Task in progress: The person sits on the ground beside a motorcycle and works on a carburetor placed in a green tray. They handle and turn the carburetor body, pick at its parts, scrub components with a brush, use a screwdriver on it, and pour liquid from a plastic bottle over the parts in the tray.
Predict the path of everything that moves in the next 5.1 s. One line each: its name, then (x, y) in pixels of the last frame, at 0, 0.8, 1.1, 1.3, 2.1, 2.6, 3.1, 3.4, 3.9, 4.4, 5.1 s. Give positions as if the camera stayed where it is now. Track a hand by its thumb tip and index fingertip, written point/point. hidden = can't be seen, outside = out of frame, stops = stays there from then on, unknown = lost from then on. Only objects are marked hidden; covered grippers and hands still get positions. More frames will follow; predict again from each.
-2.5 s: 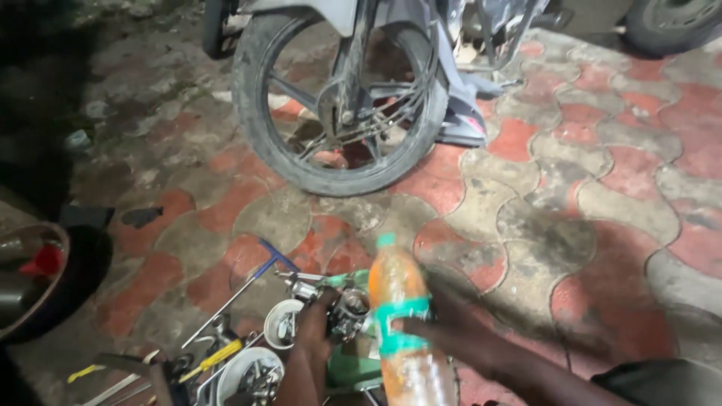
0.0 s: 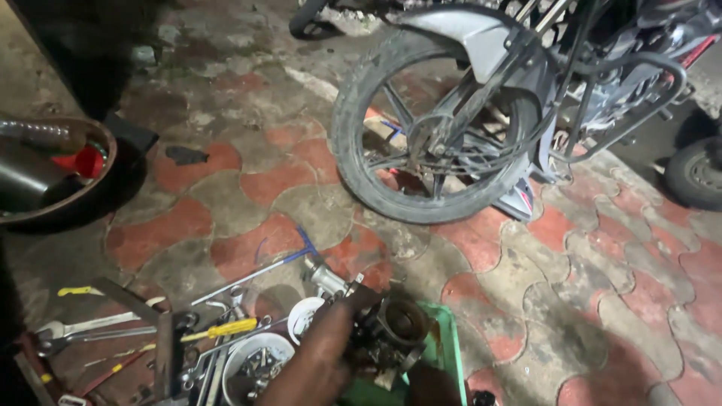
metal carburetor body: (378, 327) (372, 325) (374, 326) (382, 322) (380, 327) (361, 320) (363, 329) (357, 328) (356, 322) (355, 325) (361, 338)
blue-handled paintbrush: hidden hidden (439, 311) (442, 303) (495, 318) (434, 343) (441, 337) (438, 336) (418, 343) (436, 331) (426, 362)
left hand: (369, 295)/(380, 299) (370, 295)/(375, 297) (371, 297)/(376, 300) (378, 300)/(385, 302) (382, 292)/(394, 300) (369, 295)/(375, 298) (370, 308)/(352, 305) (363, 308)/(335, 309) (365, 308)/(351, 311) (360, 305)/(348, 299) (372, 311)/(366, 304)
right hand: outside/(402, 398) (441, 333)/(435, 323) (448, 318)/(449, 307) (444, 309)/(444, 304) (503, 321)/(497, 309) (420, 339)/(423, 326) (430, 345)/(423, 327) (420, 334)/(420, 326) (418, 340)/(409, 330) (430, 333)/(422, 322) (416, 347)/(410, 332)

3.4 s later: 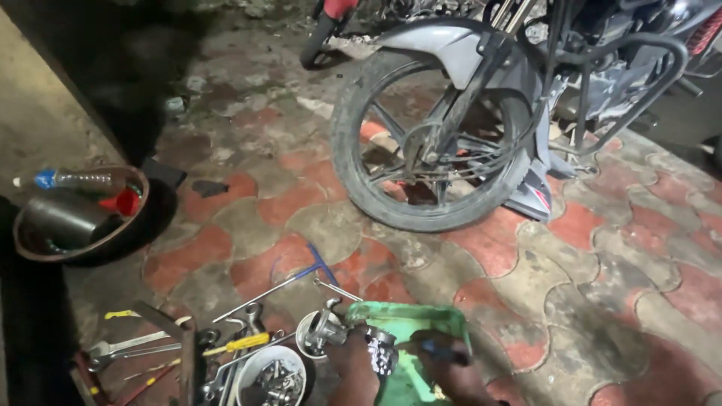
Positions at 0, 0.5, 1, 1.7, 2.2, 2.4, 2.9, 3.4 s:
blue-handled paintbrush: (429, 346) (402, 353) (422, 341) (420, 373) (417, 342) (426, 335) (415, 341) (433, 337)
left hand: (363, 322)/(338, 324) (363, 322)/(351, 325) (354, 319)/(344, 313) (365, 324)/(360, 318) (365, 315)/(359, 312) (361, 312)/(353, 306) (364, 315)/(363, 313) (359, 314)/(355, 308)
right hand: (411, 345)/(411, 337) (401, 350)/(394, 340) (415, 343)/(409, 333) (409, 358)/(403, 344) (412, 348)/(407, 335) (411, 332)/(404, 323) (406, 344)/(405, 332) (420, 340)/(416, 326)

